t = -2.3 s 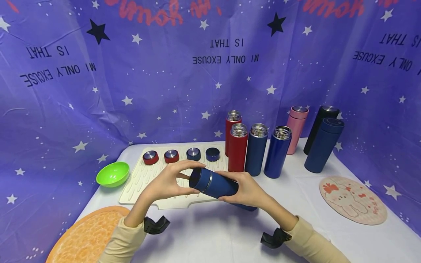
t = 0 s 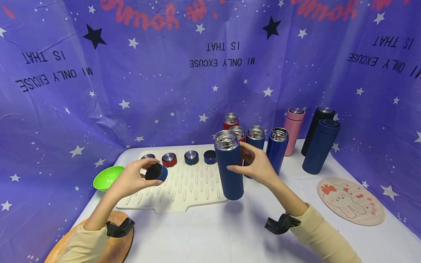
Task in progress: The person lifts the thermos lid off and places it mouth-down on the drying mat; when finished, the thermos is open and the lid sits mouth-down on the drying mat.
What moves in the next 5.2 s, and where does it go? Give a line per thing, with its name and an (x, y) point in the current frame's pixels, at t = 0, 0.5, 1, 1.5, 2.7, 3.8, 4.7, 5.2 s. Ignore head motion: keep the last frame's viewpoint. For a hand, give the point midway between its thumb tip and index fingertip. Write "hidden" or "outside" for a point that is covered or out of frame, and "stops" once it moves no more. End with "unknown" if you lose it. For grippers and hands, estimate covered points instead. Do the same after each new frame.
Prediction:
dark blue thermos body: (230, 165) (230, 141) (230, 119) (238, 98) (255, 88) (252, 112) (250, 117) (252, 120)
dark blue thermos lid: (156, 174) (143, 177) stops
left hand: (158, 174) (147, 178) (144, 178) (142, 178) (144, 179) (148, 170) (162, 175) (165, 177)
right hand: (230, 155) (232, 129) (232, 106) (240, 84) (257, 76) (252, 103) (252, 112) (252, 117)

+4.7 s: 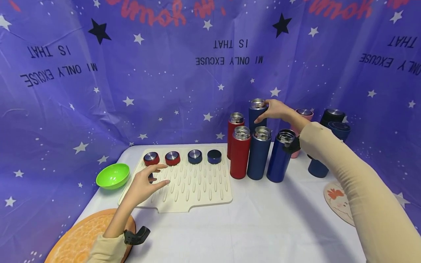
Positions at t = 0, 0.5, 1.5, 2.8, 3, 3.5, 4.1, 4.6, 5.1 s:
left hand: (166, 175) (169, 177) (170, 178) (170, 184) (168, 185) (164, 191) (165, 195) stops
right hand: (258, 112) (259, 118) (259, 123) (274, 113) (280, 112) (294, 107) (301, 108) (300, 111) (303, 115)

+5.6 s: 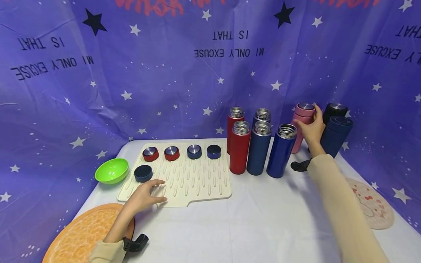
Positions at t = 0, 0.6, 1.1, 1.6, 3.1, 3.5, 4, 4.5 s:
pink thermos body: (300, 131) (303, 127) (309, 114) (321, 97) (278, 164) (265, 180) (253, 190) (248, 191)
pink thermos lid: (305, 109) (307, 102) (315, 86) (331, 62) (287, 131) (270, 148) (256, 159) (248, 160)
left hand: (164, 192) (163, 193) (163, 194) (163, 196) (163, 197) (164, 194) (176, 186) (199, 167)
right hand: (305, 112) (308, 105) (313, 89) (328, 67) (290, 139) (274, 154) (259, 166) (251, 167)

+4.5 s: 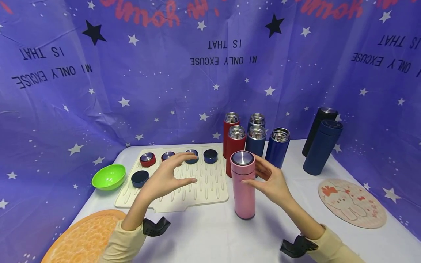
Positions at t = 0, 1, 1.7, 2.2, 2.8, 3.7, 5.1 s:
pink thermos body: (244, 192) (236, 193) (228, 195) (226, 195) (226, 195) stops
pink thermos lid: (243, 162) (220, 167) (204, 174) (200, 175) (202, 173) (200, 171) (206, 172)
left hand: (196, 170) (219, 168) (207, 176) (202, 178) (207, 175) (206, 168) (211, 171)
right hand: (246, 169) (227, 174) (224, 183) (220, 188) (221, 189) (218, 188) (224, 189)

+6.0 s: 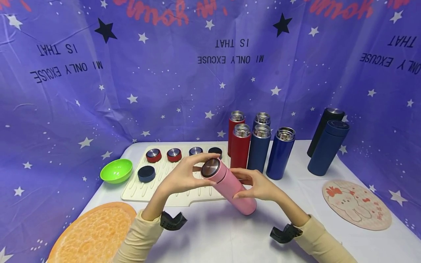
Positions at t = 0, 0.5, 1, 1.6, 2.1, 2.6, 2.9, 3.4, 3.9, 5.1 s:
pink thermos body: (235, 191) (235, 191) (235, 191) (232, 194) (234, 180) (236, 178) (237, 183) (237, 176) (236, 174) (238, 172)
pink thermos lid: (214, 169) (214, 169) (214, 167) (209, 177) (210, 170) (211, 171) (212, 174) (211, 168) stops
left hand: (217, 171) (217, 170) (218, 168) (211, 180) (213, 171) (216, 173) (214, 177) (213, 168) (210, 164) (211, 165)
right hand: (230, 184) (231, 185) (230, 184) (227, 189) (231, 183) (233, 181) (233, 183) (233, 179) (234, 177) (235, 175)

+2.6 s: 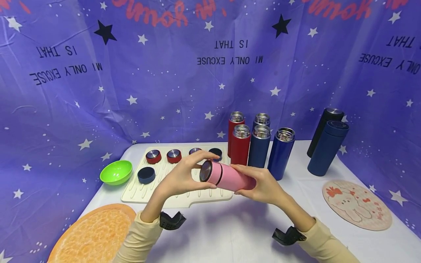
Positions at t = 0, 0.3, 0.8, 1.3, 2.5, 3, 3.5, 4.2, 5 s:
pink thermos body: (236, 179) (237, 183) (237, 177) (236, 175) (238, 173) (245, 169) (238, 168) (246, 169) (257, 139)
pink thermos lid: (210, 172) (212, 175) (211, 169) (209, 169) (210, 166) (206, 161) (202, 159) (191, 163) (178, 170)
left hand: (215, 174) (214, 178) (213, 169) (210, 165) (211, 166) (209, 162) (204, 160) (193, 163) (179, 171)
right hand: (233, 181) (233, 183) (233, 179) (234, 178) (235, 175) (237, 172) (239, 171) (245, 163) (261, 131)

